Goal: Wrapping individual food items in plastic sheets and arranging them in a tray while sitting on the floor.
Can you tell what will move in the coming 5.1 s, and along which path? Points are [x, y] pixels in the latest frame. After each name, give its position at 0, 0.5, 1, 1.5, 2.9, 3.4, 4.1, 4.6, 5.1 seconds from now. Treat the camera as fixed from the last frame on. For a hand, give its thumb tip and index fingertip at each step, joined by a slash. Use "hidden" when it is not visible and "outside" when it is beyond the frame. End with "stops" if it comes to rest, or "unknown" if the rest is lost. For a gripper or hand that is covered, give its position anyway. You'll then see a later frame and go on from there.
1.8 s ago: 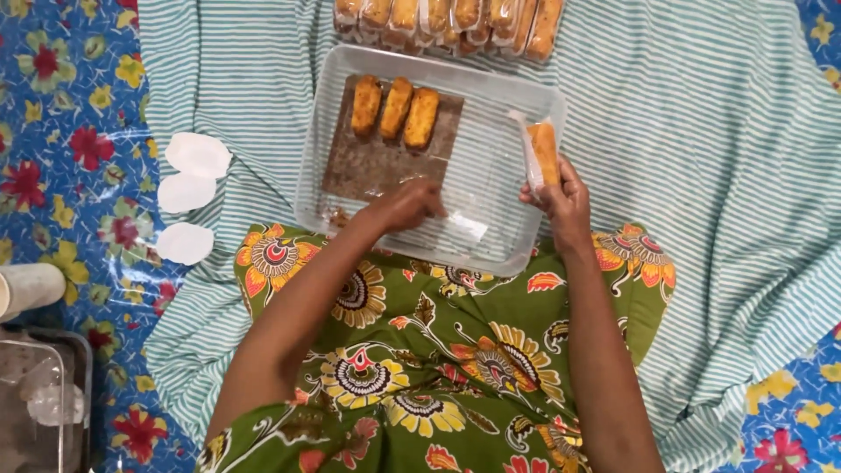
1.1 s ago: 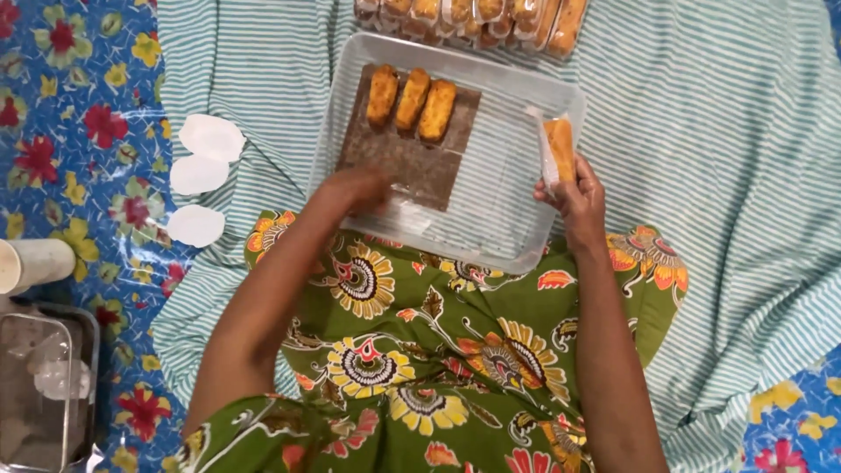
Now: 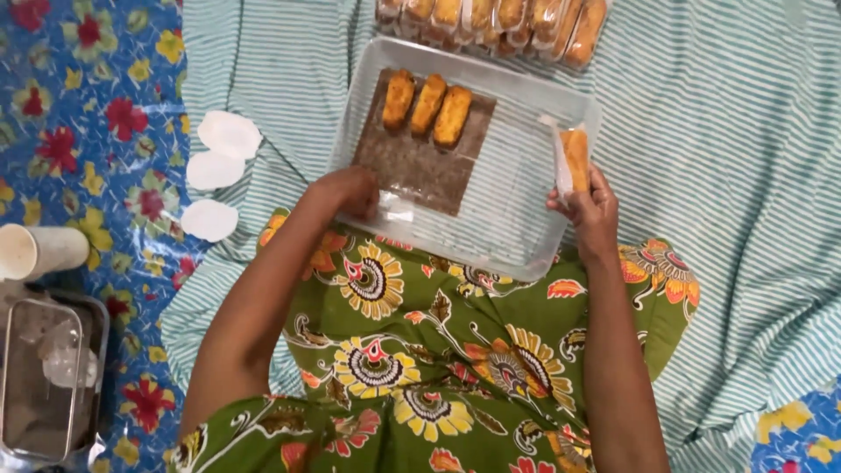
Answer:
plastic-wrapped golden cake bar: [573, 160] [575, 161] [580, 158] [579, 161] [478, 221] [473, 202] [522, 198] [503, 201] [502, 169]
small clear plastic sheet: [392, 208] [393, 212] [502, 167] [490, 208] [374, 216] [374, 216] [374, 216] [374, 216] hidden
left hand: [371, 217]/[367, 210] [373, 217]/[376, 208] [469, 156]/[473, 160] [468, 195]/[468, 203] [473, 249]/[467, 214] [471, 221]/[467, 196] [508, 228]/[507, 187] [491, 234]/[484, 193] [407, 166]/[411, 173]
right hand: [568, 194]/[574, 157] [568, 195]/[575, 158] [574, 192]/[579, 156] [572, 195]/[579, 160] [461, 271]/[489, 216] [475, 251]/[498, 201] [529, 244]/[535, 210] [496, 227]/[505, 198] [495, 188]/[504, 167]

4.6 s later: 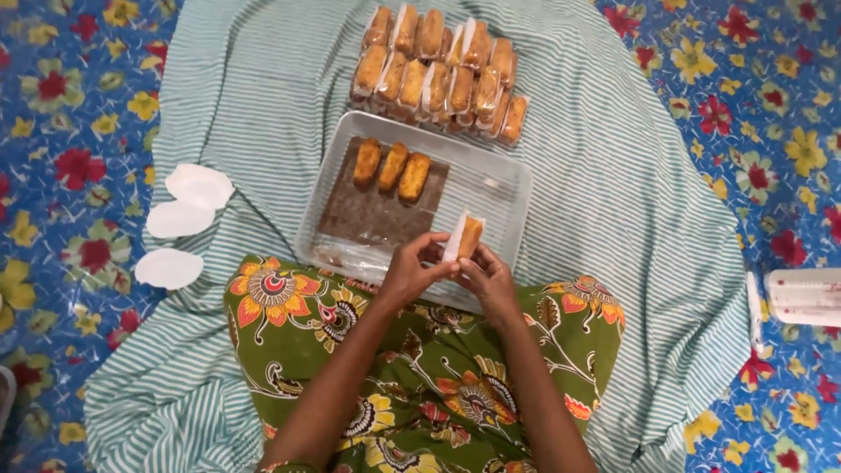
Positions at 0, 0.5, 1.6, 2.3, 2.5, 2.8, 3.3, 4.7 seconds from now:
plastic-wrapped golden cake bar: [465, 239] [469, 213] [495, 71] [484, 91] stops
small clear plastic sheet: [350, 254] hidden [368, 253] [359, 255] [362, 247] [362, 240] [408, 277] [355, 256]
left hand: [456, 268]/[447, 235] [384, 210]/[387, 217] [368, 240]/[361, 227] [349, 255]/[348, 252] [347, 254]/[347, 251] [347, 245]/[347, 240] [379, 269]/[381, 271] [334, 248]/[332, 250]
right hand: [461, 261]/[465, 239] [460, 226]/[465, 211] [496, 81]/[504, 72] [531, 231]/[541, 216] [520, 225]/[531, 211] [513, 217]/[522, 206] stops

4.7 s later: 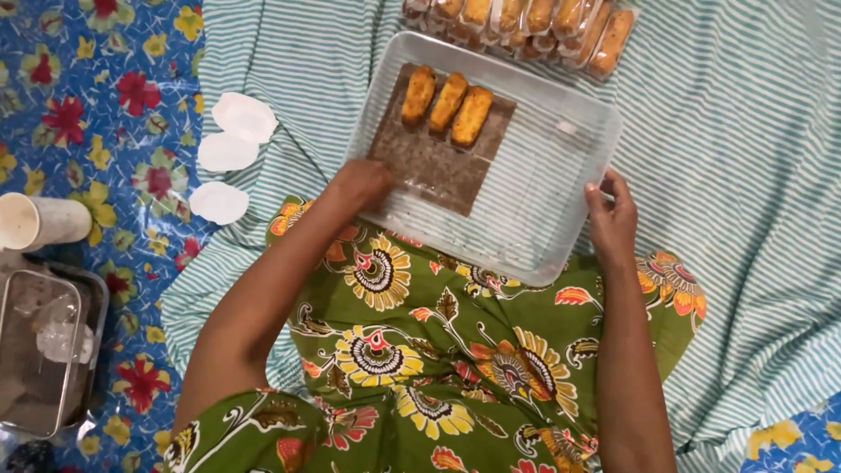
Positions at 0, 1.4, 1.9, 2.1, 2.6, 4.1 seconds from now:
small clear plastic sheet: [399, 204] [381, 210] [409, 227] [420, 222] [274, 158] [35, 339]
left hand: [379, 192]/[377, 194] [371, 200]/[369, 204] [397, 230]/[400, 225] [408, 221]/[405, 207] [276, 159]/[276, 152] outside
right hand: [587, 184]/[599, 165] [576, 195]/[591, 172] [570, 189]/[583, 176] [586, 181]/[592, 172] [605, 163]/[609, 170] [624, 171]/[629, 188]

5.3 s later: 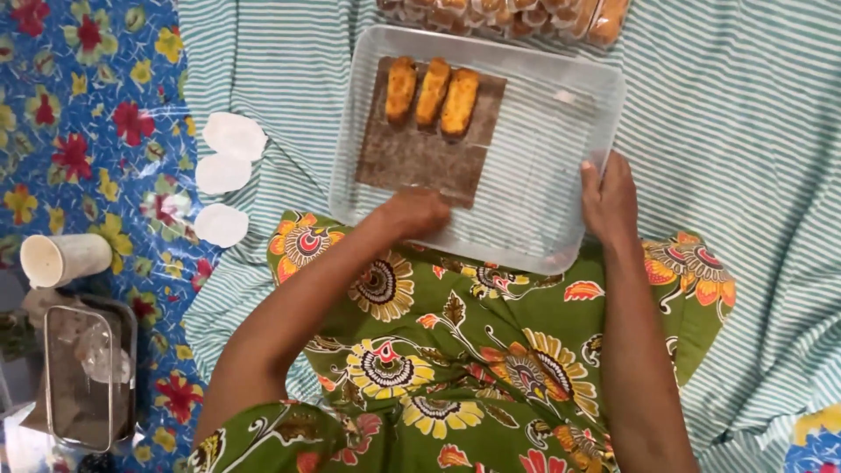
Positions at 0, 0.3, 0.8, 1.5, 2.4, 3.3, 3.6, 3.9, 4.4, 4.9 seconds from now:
small clear plastic sheet: [444, 227] [409, 211] [430, 228] [403, 212] [186, 258] hidden hidden hidden hidden hidden
left hand: [437, 229]/[431, 228] [409, 207]/[407, 203] [424, 229]/[421, 216] [402, 206]/[405, 207] [160, 241]/[148, 238] [82, 358]/[78, 354] unknown
right hand: [585, 166]/[594, 164] [583, 167]/[593, 164] [576, 166]/[585, 161] [584, 164]/[591, 163] [604, 142]/[608, 151] [601, 181]/[596, 183] [567, 191]/[580, 204] [566, 188]/[576, 199] [603, 209]/[627, 182] [539, 245]/[524, 205]

